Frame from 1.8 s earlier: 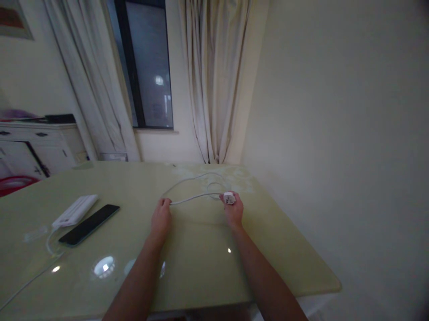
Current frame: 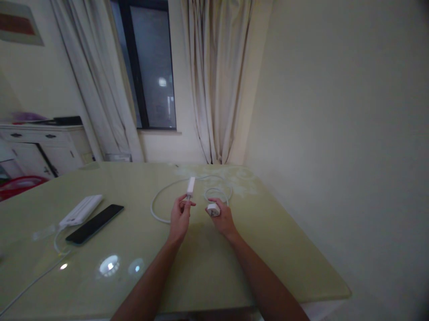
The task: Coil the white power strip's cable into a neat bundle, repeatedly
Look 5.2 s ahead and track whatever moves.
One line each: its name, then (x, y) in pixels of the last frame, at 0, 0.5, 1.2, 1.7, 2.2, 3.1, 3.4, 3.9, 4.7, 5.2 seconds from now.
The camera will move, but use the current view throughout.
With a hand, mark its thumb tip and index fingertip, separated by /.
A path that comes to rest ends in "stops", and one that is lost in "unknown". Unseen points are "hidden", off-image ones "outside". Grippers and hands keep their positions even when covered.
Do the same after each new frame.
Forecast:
white power strip with cable and plug: (191, 185) (194, 185) (188, 192) (184, 188) (177, 183) (169, 182) (175, 179) (215, 196) (214, 194) (212, 191)
left hand: (191, 200)/(188, 195) (192, 200)/(190, 194) (188, 202)/(183, 196) (183, 199)/(182, 195) (176, 196)/(175, 192) (174, 195)/(169, 190) (172, 199)/(171, 192) (204, 209)/(204, 215) (198, 206)/(202, 203) (205, 212)/(204, 197)
right hand: (207, 210)/(207, 202) (208, 207)/(208, 212) (204, 211)/(200, 208) (229, 194)/(226, 192) (255, 192)/(252, 193) (210, 196)/(204, 193) (203, 213)/(205, 210) (203, 209)/(203, 203) (206, 199)/(205, 205) (209, 198)/(205, 212)

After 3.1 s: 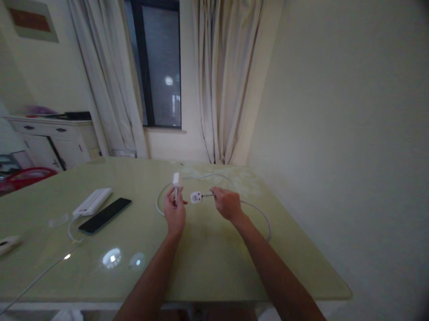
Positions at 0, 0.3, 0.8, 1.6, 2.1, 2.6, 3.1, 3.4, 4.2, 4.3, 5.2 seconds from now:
white power strip with cable and plug: (176, 179) (182, 177) (220, 195) (219, 193) (217, 191) (215, 193) (217, 199) (219, 203) (193, 190) (190, 191) (187, 194)
left hand: (181, 192)/(176, 188) (179, 196)/(178, 190) (209, 207)/(209, 213) (204, 205)/(207, 201) (210, 210)/(209, 196) (203, 207)/(207, 203) (209, 211)/(210, 203) (208, 214)/(216, 204) (190, 204)/(188, 193) (185, 201)/(185, 191) (182, 197)/(182, 193)
right hand: (215, 195)/(210, 192) (207, 211)/(209, 209) (208, 207)/(208, 202) (212, 198)/(210, 204) (214, 197)/(210, 210) (212, 198)/(209, 216) (212, 201)/(211, 217) (214, 204)/(212, 222) (209, 212)/(210, 217) (210, 210)/(209, 212) (219, 212)/(204, 206)

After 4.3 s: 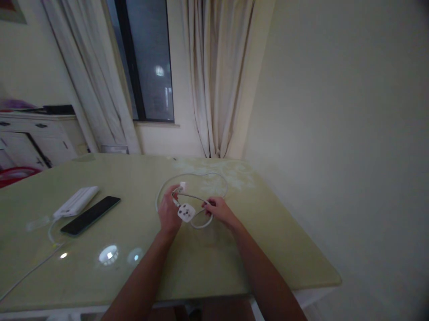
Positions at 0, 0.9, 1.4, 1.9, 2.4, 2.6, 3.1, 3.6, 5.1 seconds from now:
white power strip with cable and plug: (182, 186) (179, 190) (179, 188) (203, 200) (211, 203) (216, 202) (228, 210) (222, 225) (234, 229)
left hand: (177, 197)/(177, 187) (174, 192)/(174, 189) (171, 190)/(169, 188) (191, 193)/(189, 194) (195, 196)/(199, 198) (188, 199)/(195, 192) (152, 189)/(155, 186) (194, 205)/(200, 199) (171, 197)/(177, 195)
right hand: (204, 205)/(203, 207) (212, 207)/(197, 201) (222, 190)/(228, 196) (209, 196)/(210, 188) (200, 206)/(204, 202) (202, 203)/(207, 204) (226, 194)/(224, 190) (218, 195)/(215, 194) (220, 195)/(218, 200)

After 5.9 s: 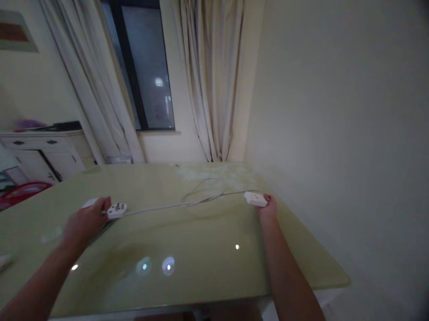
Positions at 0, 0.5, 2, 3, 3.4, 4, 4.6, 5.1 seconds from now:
white power strip with cable and plug: (255, 199) (240, 208) (232, 216) (197, 202) (202, 195) (195, 201) (194, 199) (185, 207)
left hand: (105, 211)/(105, 209) (130, 209)/(136, 211) (188, 201)/(190, 200) (177, 194)/(178, 192) (188, 198)/(188, 195) (208, 211)/(211, 206) (201, 205)/(203, 215) unknown

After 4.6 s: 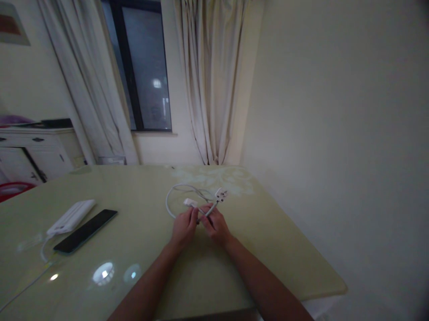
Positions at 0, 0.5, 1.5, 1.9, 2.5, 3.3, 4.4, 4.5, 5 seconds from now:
white power strip with cable and plug: (190, 203) (181, 212) (169, 213) (158, 244) (159, 239) (152, 224) (167, 206) stops
right hand: (202, 217)/(195, 214) (198, 221)/(191, 214) (205, 205)/(200, 222) (204, 209)/(199, 218) (201, 218)/(202, 198) (204, 215)/(195, 203) (191, 239)/(181, 234) (194, 233)/(184, 229) (195, 237)/(185, 236)

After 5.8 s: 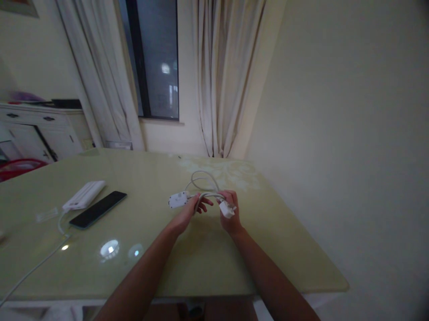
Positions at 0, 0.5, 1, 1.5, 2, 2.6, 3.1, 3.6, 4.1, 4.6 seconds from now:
white power strip with cable and plug: (178, 200) (183, 200) (174, 195) (150, 198) (129, 198) (211, 180) (231, 209) (232, 204) (235, 193) (229, 190)
left hand: (199, 194)/(211, 202) (199, 194)/(210, 201) (194, 187)/(202, 184) (167, 183)/(178, 182) (157, 182)/(166, 178) (203, 197)/(205, 197) (211, 204)/(212, 206) (204, 195)/(209, 193) (213, 204)/(211, 193) (198, 198)/(202, 198)
right hand: (220, 201)/(217, 194) (211, 209)/(206, 201) (213, 203)/(210, 193) (262, 184)/(256, 185) (273, 191)/(271, 191) (235, 187)/(227, 183) (212, 209)/(212, 198) (212, 206)/(209, 201) (219, 194)/(213, 204) (218, 193)/(218, 196)

